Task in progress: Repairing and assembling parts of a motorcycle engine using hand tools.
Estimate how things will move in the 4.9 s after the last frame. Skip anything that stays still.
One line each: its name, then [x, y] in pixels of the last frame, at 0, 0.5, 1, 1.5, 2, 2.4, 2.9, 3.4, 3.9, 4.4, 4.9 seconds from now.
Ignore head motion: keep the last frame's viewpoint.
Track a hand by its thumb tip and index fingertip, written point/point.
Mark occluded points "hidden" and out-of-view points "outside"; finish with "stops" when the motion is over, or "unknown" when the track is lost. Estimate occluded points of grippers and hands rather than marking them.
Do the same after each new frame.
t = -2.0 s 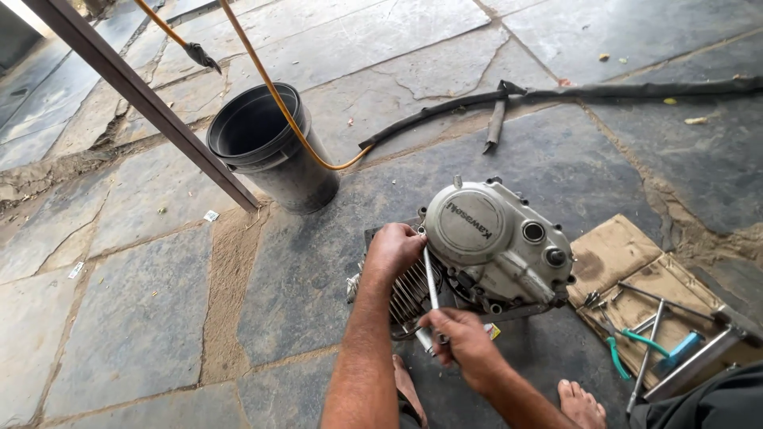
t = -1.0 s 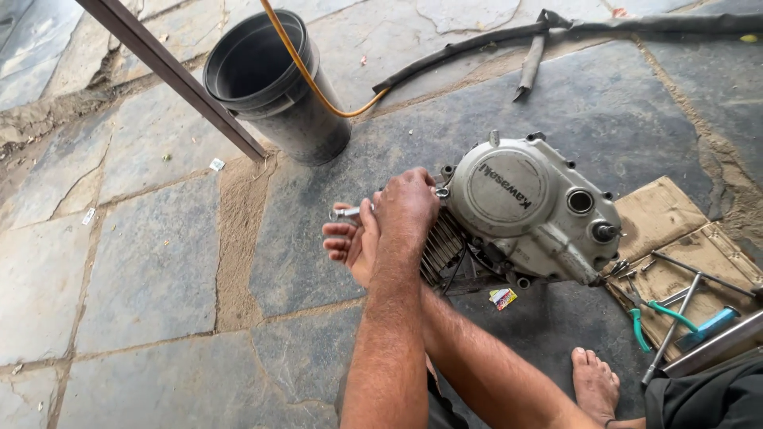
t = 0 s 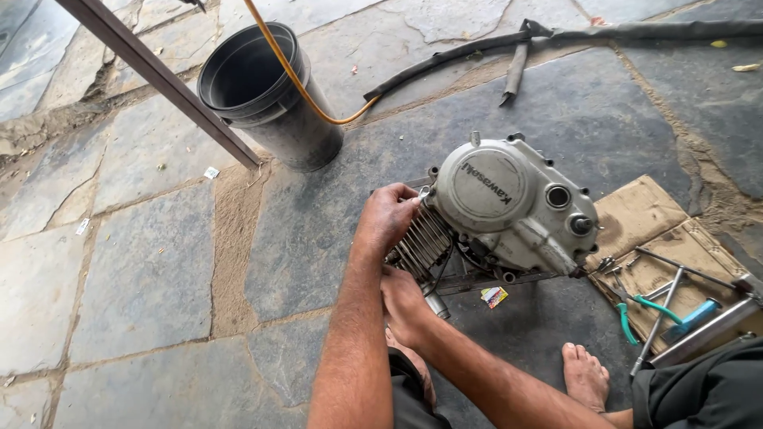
silver ring spanner: [421, 198] [349, 213] [347, 232] [451, 250] [420, 198] [344, 230] [428, 239] [414, 256] [344, 234] [343, 229] [352, 204]
left hand: [417, 203]/[417, 202] [415, 193]/[417, 194] [419, 193]/[418, 195] [434, 206]/[417, 200] [421, 204]/[418, 199] [413, 195]/[412, 197] [428, 202]/[414, 199] [427, 207]/[424, 211] [419, 200]/[414, 200] [422, 197]/[414, 198] [365, 228]/[343, 218]
right hand: [370, 269]/[360, 276] [333, 213]/[312, 220] [358, 215]/[331, 230] [463, 272]/[448, 273] [376, 255]/[368, 256] [353, 223]/[343, 224] [423, 260]/[412, 276] [403, 282]/[395, 292] [349, 225]/[338, 234] [350, 219]/[338, 227] [336, 209]/[332, 210]

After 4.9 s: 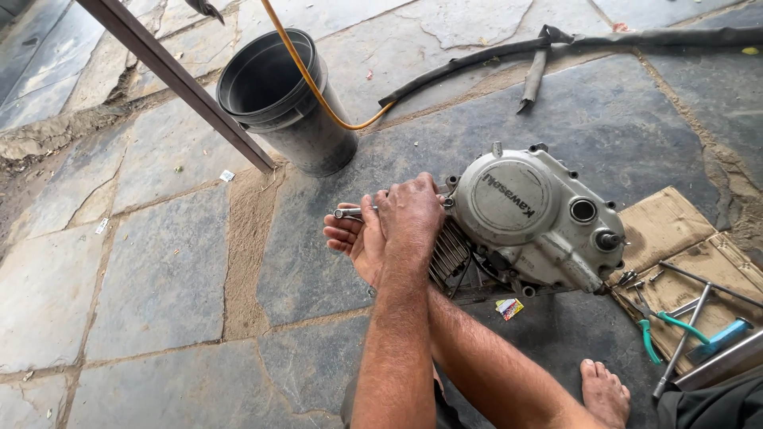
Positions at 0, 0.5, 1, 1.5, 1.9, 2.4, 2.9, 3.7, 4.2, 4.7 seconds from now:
silver ring spanner: [361, 212] [361, 198] [465, 262] [466, 264] [416, 328] [439, 281] [459, 267] [411, 267] [375, 274] [468, 259]
left hand: [374, 236]/[352, 226] [346, 225]/[342, 195] [444, 215]/[434, 202] [433, 215]/[442, 203] [436, 207]/[438, 205] [427, 204]/[430, 203] [435, 202]/[434, 201] [434, 204]/[434, 199] [445, 205]/[438, 202] [444, 203]/[442, 200]
right hand: [346, 218]/[341, 218] [568, 363]/[571, 341] [476, 279]/[462, 296] [475, 294]/[466, 306] [458, 358]/[455, 363] [466, 314]/[458, 329] [465, 292]/[446, 310] [399, 288]/[394, 298] [388, 259]/[373, 268] [477, 281]/[462, 289]

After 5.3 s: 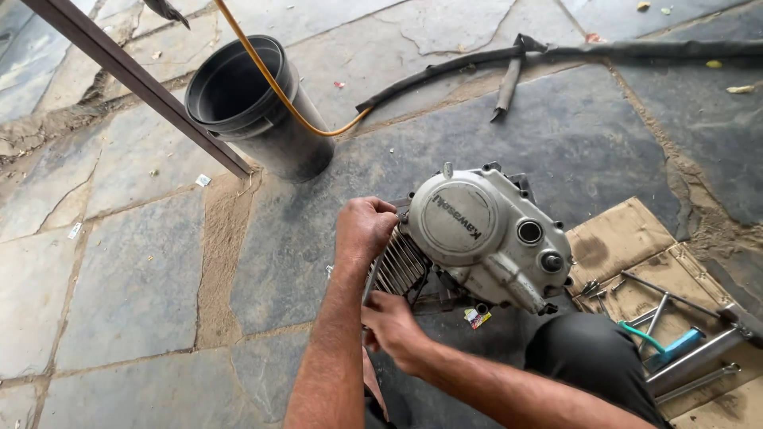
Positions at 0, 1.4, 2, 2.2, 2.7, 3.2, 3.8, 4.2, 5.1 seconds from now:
silver ring spanner: [372, 276] [415, 280] [341, 284] [317, 285] [327, 249] [328, 247] [408, 283] [409, 295] [318, 255]
left hand: [392, 220]/[394, 210] [392, 225]/[395, 218] [384, 230]/[386, 217] [377, 231]/[379, 214] [383, 219]/[384, 215] [385, 220]/[387, 218] [399, 225]/[388, 231] [398, 228]/[398, 243] [392, 235]/[383, 238]
right hand: [356, 308]/[358, 316] [415, 296]/[402, 301] [351, 279]/[341, 288] [337, 259]/[319, 274] [343, 242]/[323, 244] [340, 243]/[323, 241] [402, 288]/[392, 299] [411, 314]/[402, 323] [342, 240]/[320, 244]

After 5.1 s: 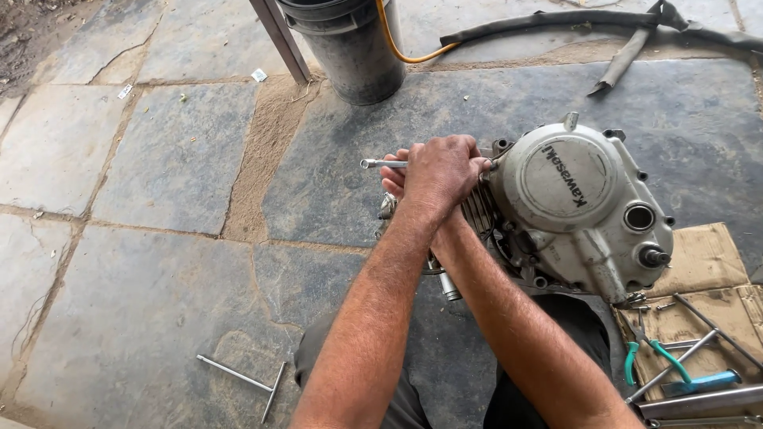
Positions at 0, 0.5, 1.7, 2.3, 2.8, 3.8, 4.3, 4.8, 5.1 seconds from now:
silver ring spanner: [401, 164] [411, 166] [498, 228] [381, 218] [396, 184] [501, 236] [495, 237] [501, 225] [497, 230]
left hand: [490, 164]/[475, 166] [483, 156]/[480, 158] [488, 171]/[493, 145] [468, 167]/[475, 143] [469, 168]/[481, 157] [483, 163]/[488, 150] [494, 151]/[493, 157] [493, 157]/[493, 157] [501, 159]/[491, 156]
right hand: [432, 155]/[404, 154] [431, 158]/[413, 153] [494, 272]/[486, 274] [404, 206]/[386, 212] [397, 181]/[376, 184] [506, 276]/[494, 285] [502, 272]/[489, 283] [505, 261]/[491, 270] [496, 262]/[484, 272]

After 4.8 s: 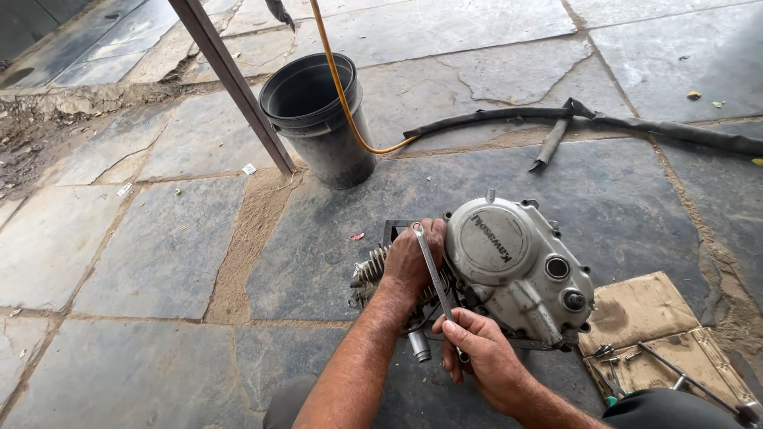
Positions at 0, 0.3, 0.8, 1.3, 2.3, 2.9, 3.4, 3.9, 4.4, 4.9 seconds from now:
silver ring spanner: [440, 291] [438, 295] [447, 290] [446, 290] [434, 294] [394, 278] [343, 287] [364, 244] [401, 266] [443, 291]
right hand: [446, 323]/[436, 333] [440, 324]/[431, 335] [443, 319]/[434, 330] [440, 317]/[433, 328] [421, 328]/[417, 335] [369, 301]/[369, 310] [357, 280]/[351, 283] [344, 261]/[350, 241] [372, 283]/[364, 294] [448, 316]/[441, 338]

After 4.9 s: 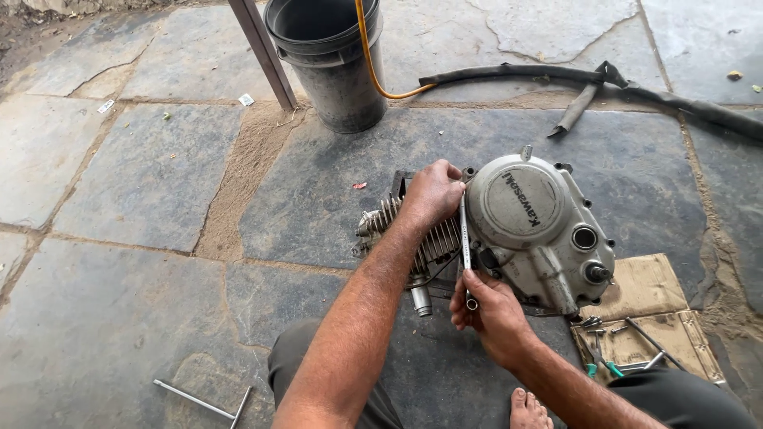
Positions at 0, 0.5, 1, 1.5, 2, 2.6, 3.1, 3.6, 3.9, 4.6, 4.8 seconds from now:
silver ring spanner: [466, 247] [424, 245] [384, 213] [422, 244] [455, 241] [362, 232] [373, 201] [395, 214] [408, 223] [443, 243] [404, 240]
left hand: [460, 186]/[453, 177] [446, 189]/[443, 169] [457, 185]/[447, 164] [453, 186]/[452, 177] [457, 184]/[448, 169] [450, 182]/[430, 157] [463, 186]/[450, 159] [461, 187]/[454, 173] [455, 186]/[453, 173] [449, 187]/[438, 164] [432, 181]/[422, 155]
right hand: [470, 271]/[459, 292] [408, 274]/[403, 274] [353, 246]/[365, 220] [408, 256]/[398, 266] [462, 280]/[447, 287] [363, 232]/[348, 230] [366, 214]/[361, 211] [375, 225]/[366, 223] [401, 240]/[389, 253] [431, 276]/[422, 287] [393, 261]/[380, 269]

